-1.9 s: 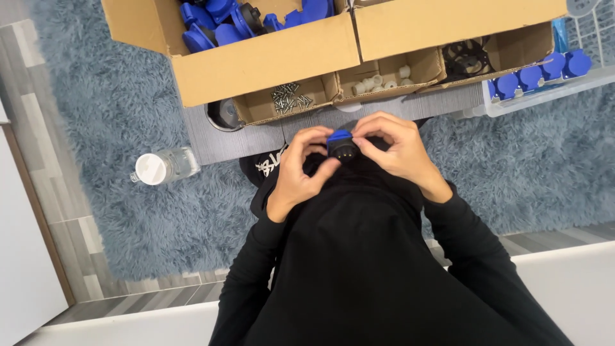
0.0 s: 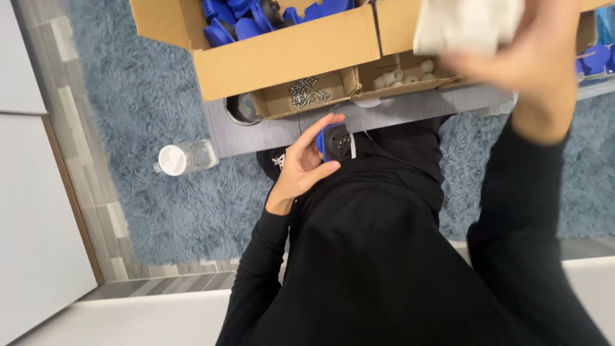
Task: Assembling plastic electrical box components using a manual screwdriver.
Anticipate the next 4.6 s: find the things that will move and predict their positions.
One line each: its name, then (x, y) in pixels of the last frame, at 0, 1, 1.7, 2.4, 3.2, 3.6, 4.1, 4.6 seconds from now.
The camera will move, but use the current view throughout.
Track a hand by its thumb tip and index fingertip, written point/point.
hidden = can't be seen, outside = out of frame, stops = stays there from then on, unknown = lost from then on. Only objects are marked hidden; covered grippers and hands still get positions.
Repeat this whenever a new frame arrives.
blue socket cover with black insert: (333, 143) (354, 147) (362, 147) (342, 153) (329, 150) (324, 150) (331, 156) (335, 159)
white plastic box housing: (468, 24) (374, 131) (372, 129) (344, 133) (333, 132) (331, 132) (334, 135) (336, 137)
small white cable gland: hidden hidden hidden hidden hidden (421, 76) (367, 136) (362, 139)
left hand: (341, 165)/(332, 114) (371, 166)/(346, 124) (376, 166)/(358, 124) (357, 163)/(334, 116) (340, 160)/(328, 118) (332, 160)/(327, 117) (346, 167)/(331, 118) (352, 171)/(333, 120)
right hand: (450, 60)/outside (362, 135)/(386, 128) (348, 148)/(376, 132) (374, 166)/(381, 138) (372, 56)/(379, 60) (417, 81)/(419, 71) (372, 143)/(370, 137) (367, 143)/(364, 137)

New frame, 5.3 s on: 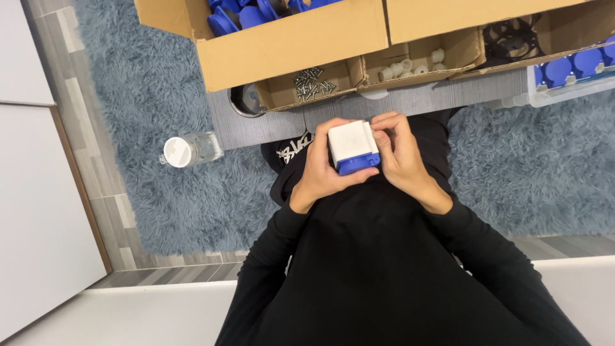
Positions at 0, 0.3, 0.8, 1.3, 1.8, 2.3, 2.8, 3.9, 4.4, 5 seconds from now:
blue socket cover with black insert: (357, 163) (342, 146) (342, 124) (344, 118) (346, 119) (346, 119) (346, 121) (343, 122) (327, 128) (327, 128)
white plastic box housing: (352, 140) (340, 128) (341, 125) (345, 120) (345, 123) (345, 123) (345, 123) (340, 125) (320, 133) (320, 133)
small white cable gland: (375, 135) (360, 126) hidden hidden hidden hidden hidden hidden hidden hidden
orange-handled screwdriver: hidden hidden hidden (380, 154) (414, 192) (438, 137) (450, 86) (417, 77) (460, 94) (461, 101)
left hand: (375, 175)/(346, 122) (362, 150)/(342, 111) (359, 137)/(333, 103) (359, 135)/(324, 103) (375, 190)/(379, 170) (382, 185)/(373, 155) (354, 136)/(343, 117) (355, 141)/(341, 119) (318, 131)/(298, 111) (313, 134)/(309, 120)
right hand: (377, 130)/(373, 127) (377, 149)/(374, 145) (361, 124)/(359, 116) (355, 135)/(358, 128) (430, 193)/(408, 197) (420, 156)/(424, 114) (471, 103)/(520, 76) (435, 76)/(482, 62) (525, 94)/(544, 55) (520, 110)/(539, 57)

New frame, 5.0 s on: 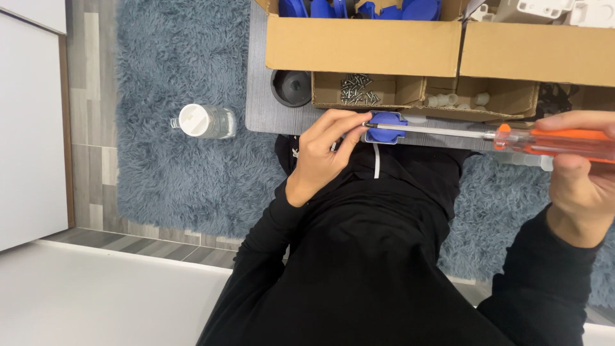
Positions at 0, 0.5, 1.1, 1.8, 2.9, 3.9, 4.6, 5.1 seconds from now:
orange-handled screwdriver: (509, 138) (517, 141) (509, 127) (480, 124) (474, 126) (468, 136) (467, 134) (466, 139)
small metal screw: (365, 125) (380, 139) (401, 136) stops
left hand: (364, 129)/(368, 115) (381, 143)/(384, 133) (400, 141)/(397, 117) stops
right hand: (566, 160)/(594, 119) (567, 161)/(551, 120) (519, 137)/(592, 88) (462, 136)/(515, 84) (470, 149)/(503, 91) (473, 159)/(490, 111) (484, 158)/(488, 111) (430, 153)/(488, 105)

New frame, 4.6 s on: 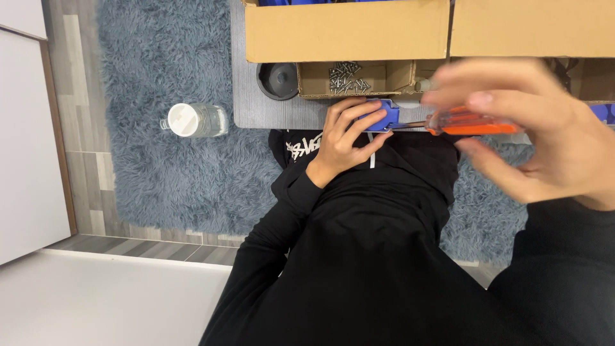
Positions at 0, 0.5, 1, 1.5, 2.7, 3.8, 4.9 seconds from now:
blue socket cover with black insert: (381, 115) (381, 115) (381, 115) (382, 114) (381, 116) (380, 118) (374, 127)
white plastic box housing: (380, 117) (379, 117) (379, 117) (380, 116) (379, 118) (377, 121) (373, 129)
orange-handled screwdriver: (452, 124) (453, 128) (449, 133) (450, 132) (440, 130) (448, 89) (501, 97)
left hand: (387, 130)/(384, 110) (388, 130)/(384, 110) (388, 129)/(384, 109) (388, 129)/(384, 109) (387, 130)/(384, 111) (390, 129)/(383, 115) (395, 154)/(373, 125)
right hand: (472, 147)/(469, 100) (419, 144)/(473, 92) (450, 154)/(458, 114) (476, 155)/(460, 117) (441, 138)/(444, 106) (449, 91)/(498, 83) (534, 96)/(604, 81)

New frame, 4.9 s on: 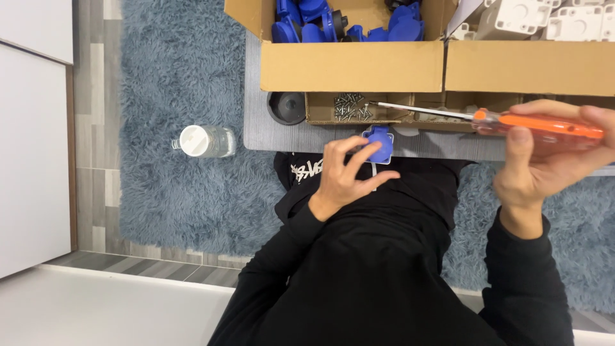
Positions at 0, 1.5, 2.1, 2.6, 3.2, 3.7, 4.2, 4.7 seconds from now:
blue socket cover with black insert: (379, 145) (373, 140) (373, 140) (373, 140) (373, 140) (386, 135) (391, 132) (390, 140)
white plastic box housing: (378, 147) (371, 144) (371, 144) (371, 144) (371, 144) (381, 139) (387, 137) (388, 143)
orange-handled screwdriver: (495, 121) (537, 162) (508, 157) (508, 161) (527, 160) (553, 171) (537, 165) (516, 156)
small metal screw: (366, 106) (377, 143) (360, 156) (366, 161) (397, 161) (460, 182) (443, 180) (424, 171)
left hand: (397, 172)/(378, 143) (367, 154)/(374, 145) (358, 158)/(364, 149) (361, 161)/(366, 157) (390, 161)/(394, 159) (400, 156)/(402, 137) (387, 158)/(406, 134) (388, 156)/(401, 127)
right hand: (525, 121)/(584, 110) (556, 173)/outside (531, 167)/outside (536, 170)/outside (536, 170)/outside (552, 187)/outside (541, 179)/outside (521, 166)/(605, 130)

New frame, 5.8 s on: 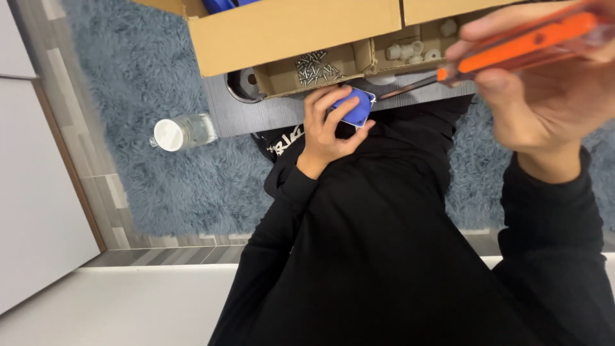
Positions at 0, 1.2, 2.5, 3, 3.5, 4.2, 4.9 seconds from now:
orange-handled screwdriver: (476, 64) (412, 71) (418, 66) (407, 80) (410, 81) (412, 80) (405, 86)
right hand: (480, 64)/(585, 7) (369, 92)/(410, 21) (425, 84)/(397, 23) (374, 77)/(395, 31) (423, 93)/(401, 48) (412, 96)/(402, 50) (368, 80)/(392, 43)

